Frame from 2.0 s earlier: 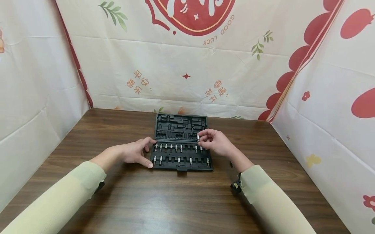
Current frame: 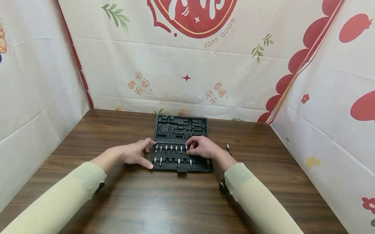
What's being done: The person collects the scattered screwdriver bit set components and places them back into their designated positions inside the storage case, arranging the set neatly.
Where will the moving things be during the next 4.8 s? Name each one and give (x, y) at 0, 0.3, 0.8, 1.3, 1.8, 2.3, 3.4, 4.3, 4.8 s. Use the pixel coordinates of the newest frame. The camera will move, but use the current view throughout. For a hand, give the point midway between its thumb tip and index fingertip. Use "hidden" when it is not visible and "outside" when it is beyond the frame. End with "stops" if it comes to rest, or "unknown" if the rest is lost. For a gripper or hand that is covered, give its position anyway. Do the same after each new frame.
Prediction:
right hand: (192, 149) (192, 149) (193, 148) (193, 149) (193, 148) (204, 141) (237, 146) (235, 152) (237, 155)

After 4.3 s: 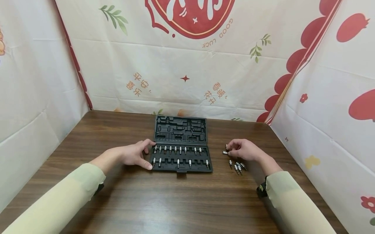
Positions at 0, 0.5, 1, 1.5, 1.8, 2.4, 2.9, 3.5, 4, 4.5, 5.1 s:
silver screwdriver bit socket: (226, 153) (226, 154) (228, 147) (229, 140) (226, 140) (218, 139) (206, 139) (195, 145) (191, 148) stops
right hand: (234, 152) (236, 155) (234, 147) (233, 141) (230, 142) (222, 141) (212, 142) (201, 147) (196, 150) stops

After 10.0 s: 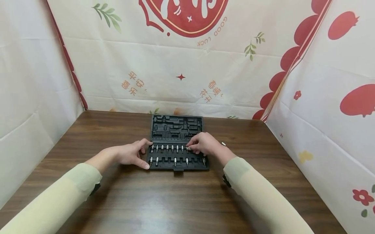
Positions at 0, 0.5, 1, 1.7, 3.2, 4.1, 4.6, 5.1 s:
silver screwdriver bit socket: (224, 144) (224, 144) (224, 144) (224, 144) (226, 137) (221, 136) (209, 140) (203, 147)
right hand: (194, 148) (203, 140) (223, 134) (230, 145) (231, 138) (226, 139) (215, 143) (208, 148)

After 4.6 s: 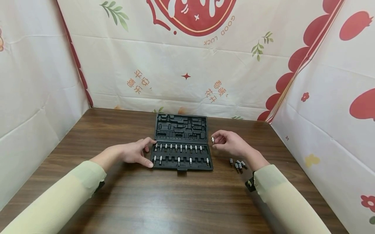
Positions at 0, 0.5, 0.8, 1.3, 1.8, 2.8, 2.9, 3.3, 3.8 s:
silver screwdriver bit socket: (213, 140) (207, 147) stops
right hand: (219, 143) (212, 149) stops

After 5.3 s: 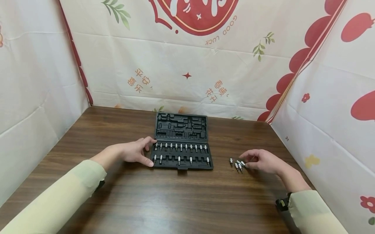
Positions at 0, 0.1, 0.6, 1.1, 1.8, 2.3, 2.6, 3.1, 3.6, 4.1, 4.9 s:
silver screwdriver bit socket: (243, 164) (243, 164) (245, 163) (247, 158) (226, 144) (206, 138) (194, 139) (178, 144) (169, 156) (167, 158) (167, 158)
right hand: (248, 162) (248, 163) (250, 164) (253, 160) (232, 144) (212, 139) (200, 140) (184, 145) (175, 156) stops

